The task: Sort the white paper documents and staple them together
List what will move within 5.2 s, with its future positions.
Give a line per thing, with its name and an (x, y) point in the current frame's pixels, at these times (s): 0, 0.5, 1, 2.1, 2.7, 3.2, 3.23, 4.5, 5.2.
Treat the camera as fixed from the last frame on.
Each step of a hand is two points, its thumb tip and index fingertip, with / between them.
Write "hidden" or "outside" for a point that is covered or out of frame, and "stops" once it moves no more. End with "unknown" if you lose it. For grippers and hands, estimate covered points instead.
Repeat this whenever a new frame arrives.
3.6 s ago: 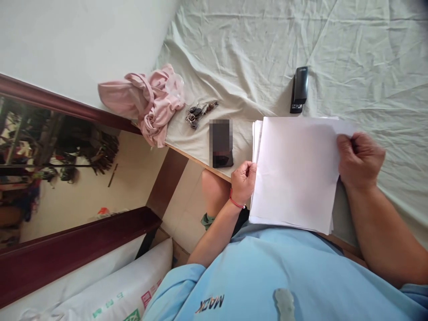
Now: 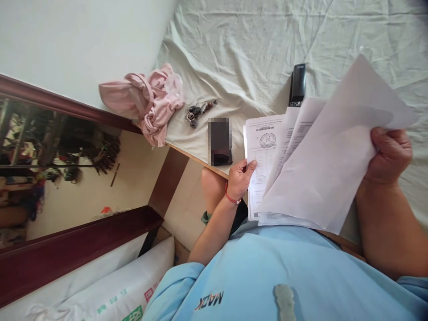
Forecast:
stack of white paper documents: (320, 156) (316, 154) (312, 155) (311, 157) (309, 159) (307, 160) (306, 160) (303, 165) (296, 169)
left hand: (258, 162)/(258, 166) (254, 165)/(253, 157) (256, 164)/(253, 152) (258, 166)/(262, 164) (259, 166)/(261, 165) (259, 164)/(258, 168) (258, 164)/(257, 168) (258, 164)/(255, 165) (251, 162)/(247, 154)
right hand: (372, 133)/(375, 130) (367, 132)/(375, 128) (361, 133)/(370, 135) (358, 132)/(367, 130) (355, 133)/(366, 126) (354, 137)/(363, 124) (355, 137)/(364, 125) (347, 137)/(360, 125) (367, 145)/(374, 139)

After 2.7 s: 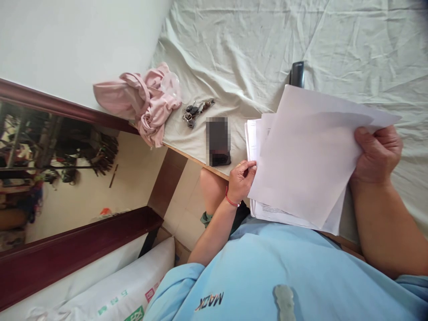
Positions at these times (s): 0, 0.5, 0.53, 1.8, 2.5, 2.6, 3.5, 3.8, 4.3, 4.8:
stack of white paper documents: (308, 159) (306, 160) (305, 160) (302, 165) (295, 169) stops
left hand: (257, 166)/(259, 165) (258, 164)/(257, 168) (257, 164)/(256, 168) (257, 164)/(253, 165) (250, 162)/(245, 154) (250, 162)/(245, 152) (250, 162)/(240, 145) (249, 161)/(246, 149) (251, 162)/(251, 159) (251, 162)/(250, 159)
right hand: (354, 132)/(365, 125) (354, 136)/(363, 123) (354, 136)/(363, 124) (346, 137)/(359, 124) (366, 144)/(373, 138) (369, 147)/(371, 143) (371, 145)/(372, 145) (368, 146)/(370, 145) (346, 143)/(360, 134) (335, 140)/(348, 121)

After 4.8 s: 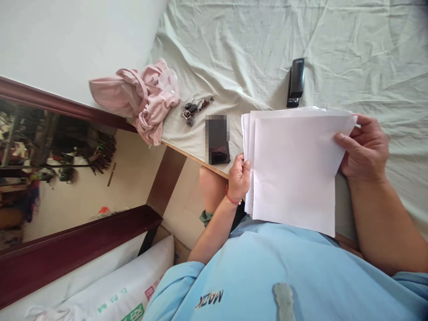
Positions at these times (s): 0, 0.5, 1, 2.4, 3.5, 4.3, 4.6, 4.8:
left hand: (251, 160)/(249, 157) (248, 160)/(250, 155) (248, 160)/(250, 155) (247, 161)/(250, 155) (248, 161)/(249, 155) (253, 162)/(251, 163) (251, 162)/(251, 165) (247, 161)/(249, 167)
right hand: (335, 138)/(348, 119) (343, 149)/(342, 143) (338, 145)/(342, 145) (331, 145)/(340, 147) (335, 149)/(338, 144) (331, 148)/(341, 142) unknown

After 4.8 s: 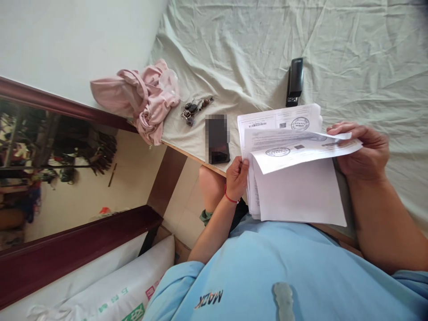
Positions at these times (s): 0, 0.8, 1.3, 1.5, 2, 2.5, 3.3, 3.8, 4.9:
left hand: (247, 160)/(248, 166) (246, 159)/(248, 167) (251, 161)/(250, 161) (252, 161)/(250, 162) (249, 160)/(249, 157) (252, 162)/(253, 160) (254, 163)/(252, 168) (256, 166)/(252, 161) (259, 161)/(262, 154)
right hand: (336, 142)/(344, 143) (346, 140)/(357, 137) (328, 140)/(336, 125) (329, 136)/(334, 128) (327, 135)/(340, 124) (329, 134)/(343, 119) (337, 132)/(349, 127) (336, 133)/(348, 119) (307, 123)/(304, 81)

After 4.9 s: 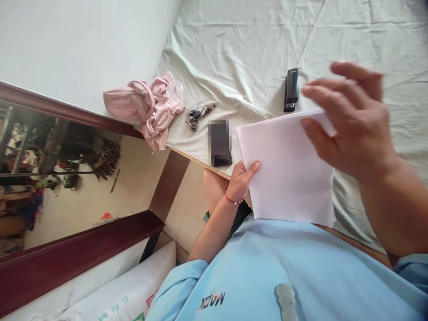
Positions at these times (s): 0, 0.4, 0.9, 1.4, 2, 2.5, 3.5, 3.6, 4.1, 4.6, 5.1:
stack of white paper documents: (290, 167) (289, 172) (289, 176) (292, 174) (298, 179) (299, 178) (299, 179) (299, 179) (283, 176) (282, 168) (285, 168)
black stapler: (292, 90) (292, 90) (292, 90) (292, 90) (292, 90) (281, 108) (281, 109) (281, 108) (283, 102) stops
left hand: (260, 162)/(263, 156) (259, 149)/(266, 148) (266, 151)/(268, 151) (263, 154)/(268, 154) (271, 152)/(271, 155) (276, 149)/(279, 152) (276, 151)/(280, 151) (276, 151)/(279, 152) (255, 159)/(259, 161) (248, 160)/(252, 161) (219, 149)/(206, 143)
right hand: (303, 126)/(298, 90) (275, 120)/(271, 130) (263, 132)/(259, 136) (268, 125)/(275, 132) (279, 71)/(286, 56) (268, 97)/(266, 92) (274, 98)/(268, 98) (274, 96)/(268, 96) (322, 85)/(321, 78) unknown

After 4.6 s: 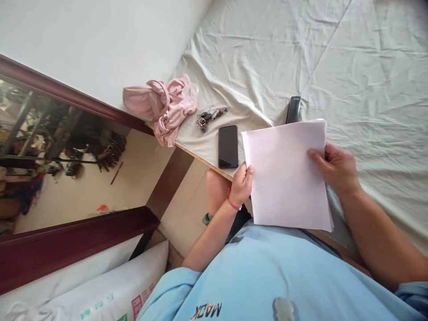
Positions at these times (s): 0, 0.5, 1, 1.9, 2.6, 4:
left hand: (254, 165)/(258, 166) (226, 151)/(214, 144) (236, 145)/(222, 130) (224, 160)/(224, 152) (206, 156)/(209, 149) (212, 157)/(211, 148)

